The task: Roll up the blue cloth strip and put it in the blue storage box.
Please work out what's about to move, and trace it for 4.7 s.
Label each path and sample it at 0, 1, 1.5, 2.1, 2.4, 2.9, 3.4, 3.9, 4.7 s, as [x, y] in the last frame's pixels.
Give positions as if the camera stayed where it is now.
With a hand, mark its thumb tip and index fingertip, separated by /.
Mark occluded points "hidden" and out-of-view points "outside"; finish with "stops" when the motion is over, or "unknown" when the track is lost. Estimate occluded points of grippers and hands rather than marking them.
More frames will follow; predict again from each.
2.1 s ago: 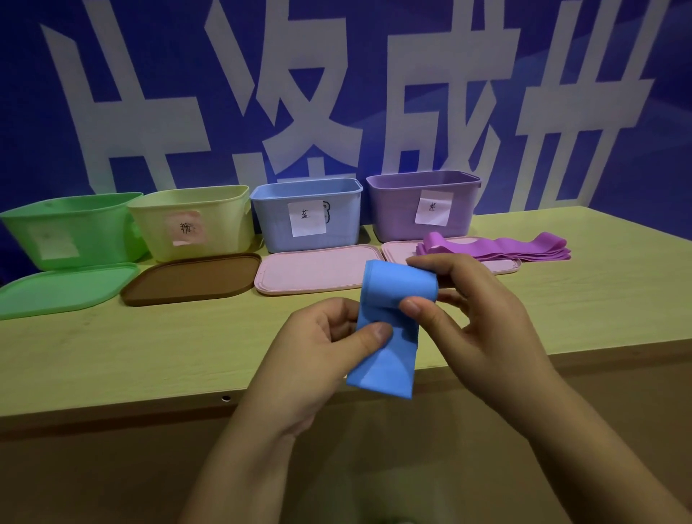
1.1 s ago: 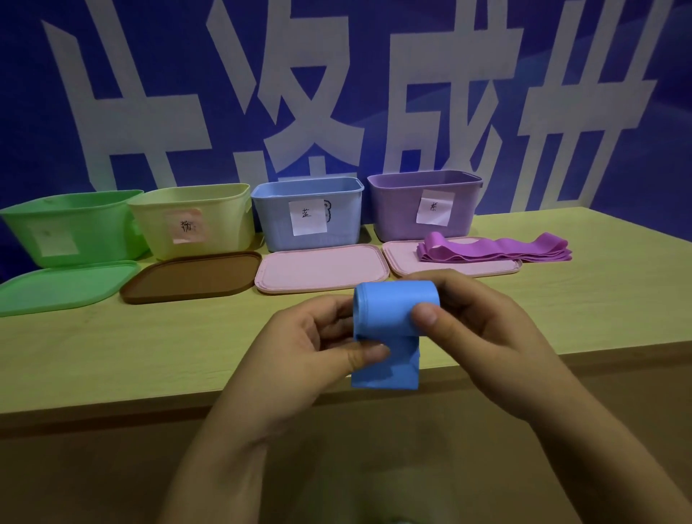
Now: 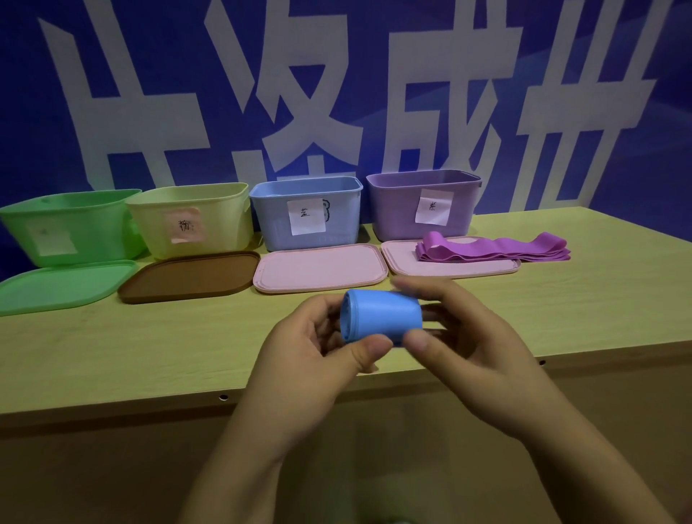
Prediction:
blue cloth strip: [382, 317] [391, 330] [394, 337] [400, 347] [404, 388] [342, 272] [316, 170] [312, 146] [313, 227]
left hand: [393, 346]/[375, 297] [399, 337]/[392, 311] [416, 361]/[396, 301] [425, 336]/[387, 335] [455, 391]/[414, 361] [331, 256]/[338, 274] [303, 152]/[326, 180] [294, 149]/[293, 144] [306, 199]/[303, 195]
right hand: [403, 336]/[390, 279] [402, 334]/[396, 299] [427, 319]/[426, 341] [452, 335]/[406, 325] [434, 341]/[442, 373] [346, 299]/[342, 246] [318, 175]/[319, 155] [308, 151]/[312, 141] [313, 230]/[311, 223]

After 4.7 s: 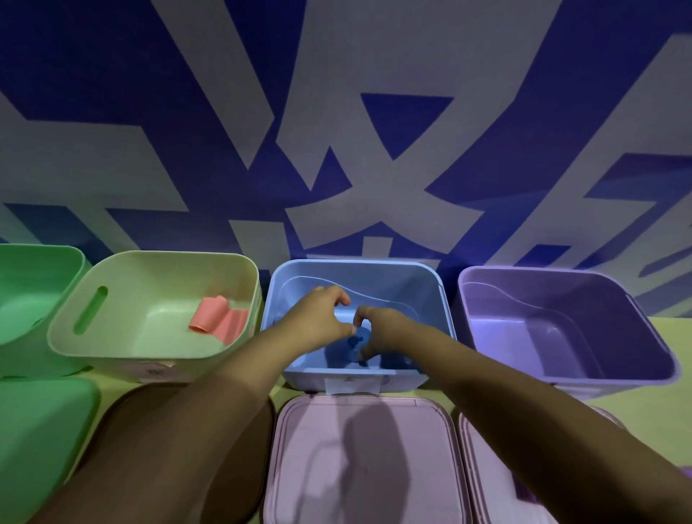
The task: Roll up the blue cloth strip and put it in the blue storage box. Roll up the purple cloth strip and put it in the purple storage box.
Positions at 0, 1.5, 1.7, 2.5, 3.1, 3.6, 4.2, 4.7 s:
purple cloth strip: [526, 493] [657, 494] [669, 508] hidden outside outside outside outside
left hand: [356, 323]/[349, 296] [609, 521]/[607, 504] [604, 523]/[601, 504] unknown
right hand: [359, 360]/[355, 326] outside outside unknown

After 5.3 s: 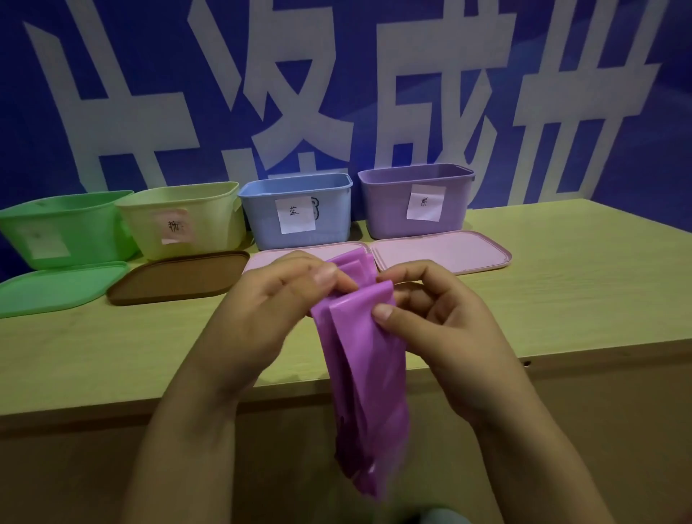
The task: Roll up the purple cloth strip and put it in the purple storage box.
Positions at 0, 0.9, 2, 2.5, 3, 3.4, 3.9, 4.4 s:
purple cloth strip: [365, 373] [360, 376] [380, 378] [381, 374] [389, 388] [386, 389] [396, 390] [393, 398]
left hand: [337, 275]/[361, 289] [353, 300]/[359, 293] [374, 309]/[374, 284] [380, 294]/[373, 288] [351, 286]/[378, 282] [382, 299]/[384, 259] [360, 286]/[393, 273] [368, 301]/[386, 277]
right hand: [366, 313]/[371, 288] [387, 300]/[372, 281] [397, 301]/[402, 289] [401, 292]/[420, 276] [407, 284]/[415, 283] [393, 286]/[393, 275] [386, 287]/[390, 284] [391, 300]/[401, 274]

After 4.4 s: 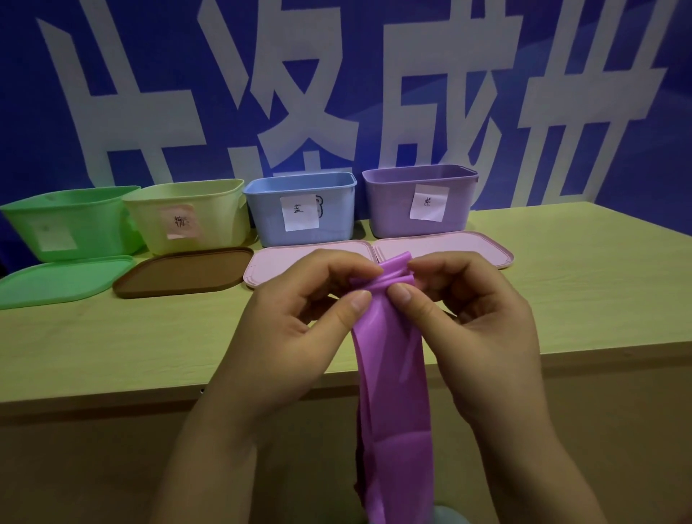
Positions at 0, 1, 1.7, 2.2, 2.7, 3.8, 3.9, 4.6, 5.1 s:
purple cloth strip: [394, 389] [384, 382] [386, 393] [394, 385] [397, 389] [416, 403] [414, 402] [401, 383] [401, 381]
left hand: [371, 295]/[389, 272] [352, 266]/[375, 266] [360, 297]/[369, 275] [398, 296]/[389, 258] [389, 301]/[395, 265] [385, 325]/[380, 319] [385, 317]/[385, 326] [338, 272]/[344, 283] [364, 271]/[386, 282]
right hand: [393, 295]/[404, 269] [387, 285]/[398, 280] [415, 302]/[420, 293] [413, 281]/[414, 273] [408, 283]/[414, 274] [403, 314]/[415, 313] [404, 315]/[416, 313] [425, 297]/[434, 284] [411, 296]/[421, 276]

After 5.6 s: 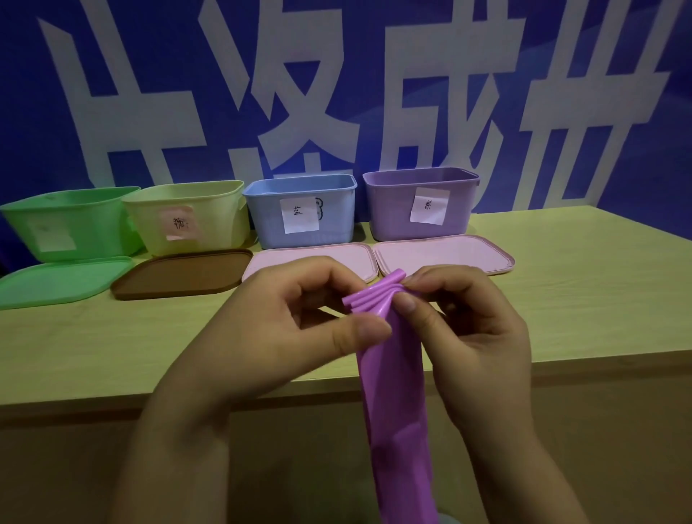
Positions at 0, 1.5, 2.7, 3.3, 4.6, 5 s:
purple cloth strip: [394, 394] [361, 358] [378, 336] [385, 337] [415, 296] [413, 289]
left hand: [384, 329]/[385, 302] [353, 236]/[362, 209] [355, 197]/[368, 221] [367, 211]/[373, 199] [365, 306]/[369, 253] [360, 207]/[375, 148]
right hand: [397, 299]/[404, 288] [407, 237]/[384, 216] [410, 228]/[390, 222] [400, 221]/[397, 209] [459, 190]/[455, 178] [449, 202]/[445, 189]

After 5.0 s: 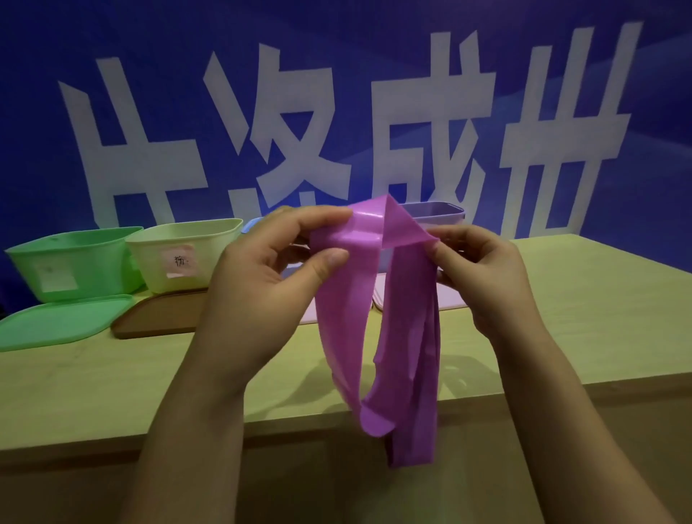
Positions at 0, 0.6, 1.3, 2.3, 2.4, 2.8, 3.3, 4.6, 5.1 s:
purple cloth strip: [398, 324] [404, 314] [361, 369] [365, 365] [366, 364] [361, 368] [361, 387] [386, 399] [384, 409]
left hand: [345, 255]/[355, 207] [316, 161]/[322, 146] [361, 265]/[359, 238] [384, 273]/[360, 251] [383, 275]/[356, 245] [365, 288]/[355, 242] [376, 296]/[368, 248] [369, 303]/[374, 270] [370, 314]/[367, 260]
right hand: [430, 241]/[426, 230] [442, 229]/[420, 242] [393, 258]/[381, 239] [379, 282]/[404, 271] [386, 283]/[405, 263] [405, 266]/[380, 249] [374, 297]/[370, 272] [392, 308]/[380, 270] [392, 311]/[379, 296]

